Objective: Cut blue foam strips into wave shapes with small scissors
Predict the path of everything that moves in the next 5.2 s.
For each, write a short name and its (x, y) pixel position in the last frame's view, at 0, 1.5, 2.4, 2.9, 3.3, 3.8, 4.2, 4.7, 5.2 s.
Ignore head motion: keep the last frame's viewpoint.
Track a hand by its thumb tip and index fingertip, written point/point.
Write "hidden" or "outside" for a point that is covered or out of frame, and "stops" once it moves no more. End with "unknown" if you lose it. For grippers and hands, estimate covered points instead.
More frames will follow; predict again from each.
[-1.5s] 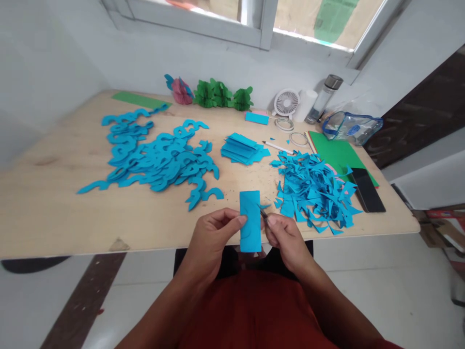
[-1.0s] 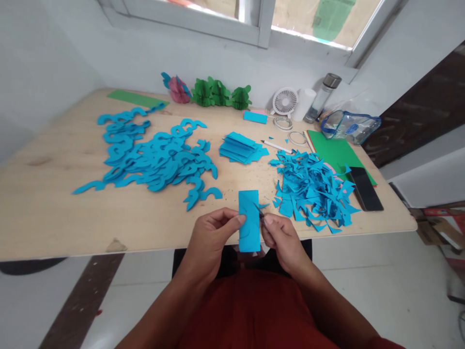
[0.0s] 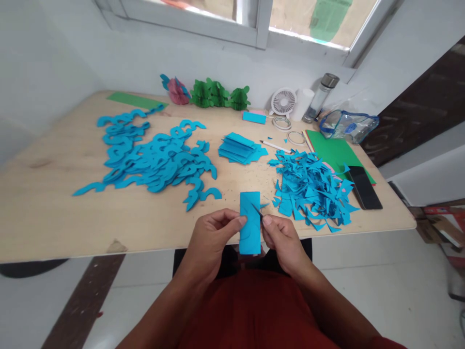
blue foam strip with drawn wave line: (250, 223) (252, 225) (252, 226) (250, 226) (235, 221) (232, 219) (237, 224) (244, 227) (244, 227)
small black scissors: (262, 215) (274, 209) (273, 208) (272, 211) (266, 217) (256, 222) (255, 222) (256, 219) (256, 218)
left hand: (248, 218)/(243, 227) (251, 221)/(246, 230) (249, 218)/(249, 215) (248, 212)/(245, 218) (234, 206)/(231, 211) (229, 204)/(227, 209) (235, 206)/(232, 212) (244, 209)/(243, 216) (246, 209)/(244, 216)
right hand: (264, 216)/(271, 241) (256, 215)/(262, 223) (254, 217)/(264, 226) (252, 218)/(261, 227) (266, 213)/(255, 227) (260, 223)/(250, 241) (257, 222)/(253, 242) (258, 217)/(267, 241) (257, 215)/(267, 241)

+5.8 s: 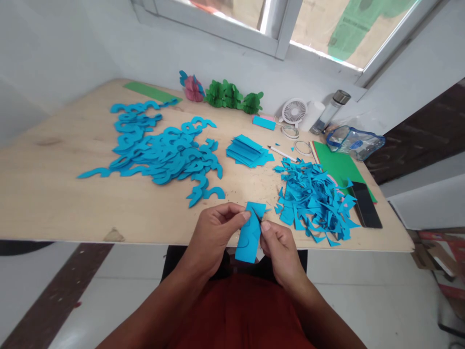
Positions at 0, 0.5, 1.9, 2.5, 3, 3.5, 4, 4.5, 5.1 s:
blue foam strip with drawn wave line: (250, 233) (249, 233) (249, 242) (246, 246) (243, 250) (246, 243) (246, 241) (250, 238) (247, 226)
small black scissors: (260, 223) (260, 224) (262, 223) (262, 221) (261, 222) (266, 219) (270, 220) (271, 218) (268, 225)
left hand: (253, 214)/(250, 221) (253, 215)/(250, 222) (256, 220)/(253, 227) (259, 221)/(253, 229) (258, 225)/(253, 233) (255, 221)/(249, 227) (253, 219)/(249, 223) (259, 231)/(249, 236) (248, 217)/(241, 220)
right hand: (262, 221)/(268, 248) (262, 224)/(268, 249) (265, 222)/(270, 248) (267, 222)/(266, 248) (265, 223)/(261, 244) (264, 225)/(258, 239) (252, 228)/(256, 236) (253, 224)/(259, 235) (275, 225)/(266, 245)

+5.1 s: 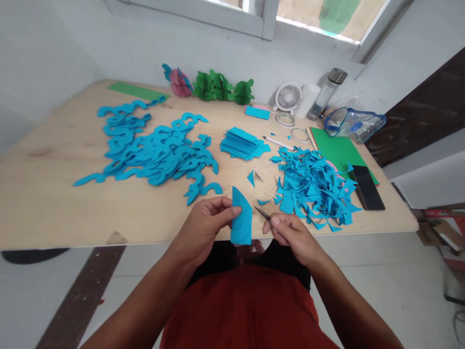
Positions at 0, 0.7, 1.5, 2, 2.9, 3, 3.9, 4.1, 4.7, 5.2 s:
blue foam strip with drawn wave line: (243, 218) (247, 219) (252, 222) (256, 220) (255, 217) (255, 216) stops
small black scissors: (265, 216) (261, 222) (262, 221) (263, 218) (260, 208) (260, 208) (262, 203) stops
left hand: (243, 209)/(236, 213) (249, 208)/(240, 214) (252, 210)/(244, 217) (256, 210)/(246, 220) (253, 209)/(248, 217) (253, 209)/(248, 219) (254, 205)/(250, 215) (254, 205)/(250, 214) (254, 205)/(252, 213) (251, 205)/(249, 210)
right hand: (272, 216)/(265, 236) (264, 225)/(263, 248) (263, 222)/(261, 244) (262, 221)/(258, 241) (255, 218)/(258, 237) (255, 217)/(258, 236) (255, 215)/(257, 235) (254, 216)/(258, 236) (256, 214)/(260, 230) (256, 212)/(259, 230)

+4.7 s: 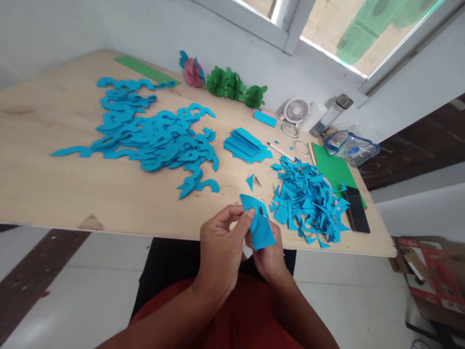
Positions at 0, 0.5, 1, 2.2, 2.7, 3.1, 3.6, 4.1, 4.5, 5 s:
left hand: (256, 211)/(252, 219) (252, 211)/(249, 216) (254, 210)/(250, 218) (258, 210)/(251, 221) (261, 209)/(253, 217) (262, 208)/(253, 217) (263, 209)/(253, 217) stops
right hand: (254, 220)/(254, 238) (254, 219)/(253, 237) (251, 222)/(256, 241) (253, 222)/(253, 245) (255, 218)/(255, 243) (258, 217)/(257, 241) (258, 218)/(257, 240) (260, 217)/(256, 242) stops

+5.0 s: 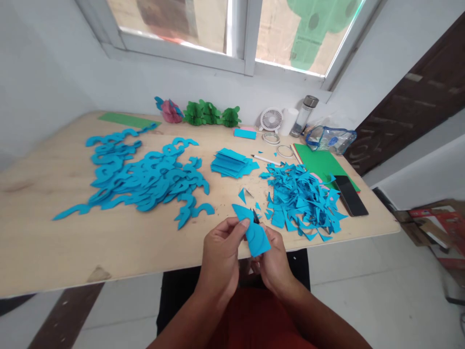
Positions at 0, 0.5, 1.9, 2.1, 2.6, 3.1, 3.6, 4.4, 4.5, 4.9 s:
blue foam strip with drawn wave line: (254, 231) (254, 231) (246, 231) (245, 230) (238, 239) (237, 247) (236, 252) (238, 236) stops
small black scissors: (256, 219) (257, 219) (262, 223) (260, 227) (261, 232) (257, 239) (256, 242) (261, 218) (261, 221) (260, 226)
left hand: (252, 221)/(249, 226) (254, 221)/(249, 224) (248, 221)/(242, 226) (248, 222)/(239, 227) (246, 229)/(239, 234) (246, 235)/(237, 243) (251, 242)/(238, 247) (243, 228)/(236, 232) (243, 228)/(236, 233) (245, 230)/(239, 235)
right hand: (254, 226)/(254, 245) (259, 223)/(257, 245) (266, 222)/(259, 242) (263, 226)/(257, 244) (267, 233)/(268, 252) (260, 240)/(271, 256) (259, 242)/(276, 256) (264, 222)/(259, 235) (257, 228)/(253, 236) (248, 237)/(253, 245)

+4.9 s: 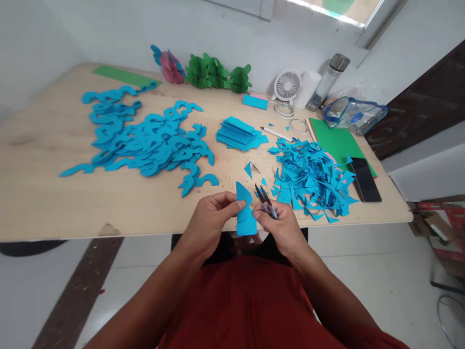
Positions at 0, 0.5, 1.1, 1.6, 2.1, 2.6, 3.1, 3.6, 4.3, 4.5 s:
blue foam strip with drawn wave line: (246, 211) (247, 211) (248, 208) (230, 185) (230, 167) (232, 165) (230, 164) (231, 165) (230, 165) (226, 165)
small black scissors: (266, 202) (267, 201) (269, 198) (270, 194) (248, 209) (247, 201) (249, 196) (249, 197) (249, 196) (254, 196)
left hand: (250, 204)/(244, 208) (251, 205)/(247, 207) (247, 221)/(243, 231) (236, 199)/(233, 206) (240, 180)/(236, 187) (244, 179)/(244, 190) (246, 178)/(244, 184) (246, 177)/(246, 189) (247, 178)/(246, 186) (244, 178)/(242, 185)
right hand: (253, 212)/(257, 220) (254, 211)/(260, 220) (255, 210)/(259, 216) (268, 192)/(258, 202) (251, 206)/(240, 222) (251, 198)/(243, 217) (252, 193)/(239, 203) (255, 194)/(241, 207) (254, 193)/(244, 211) (259, 191)/(248, 206)

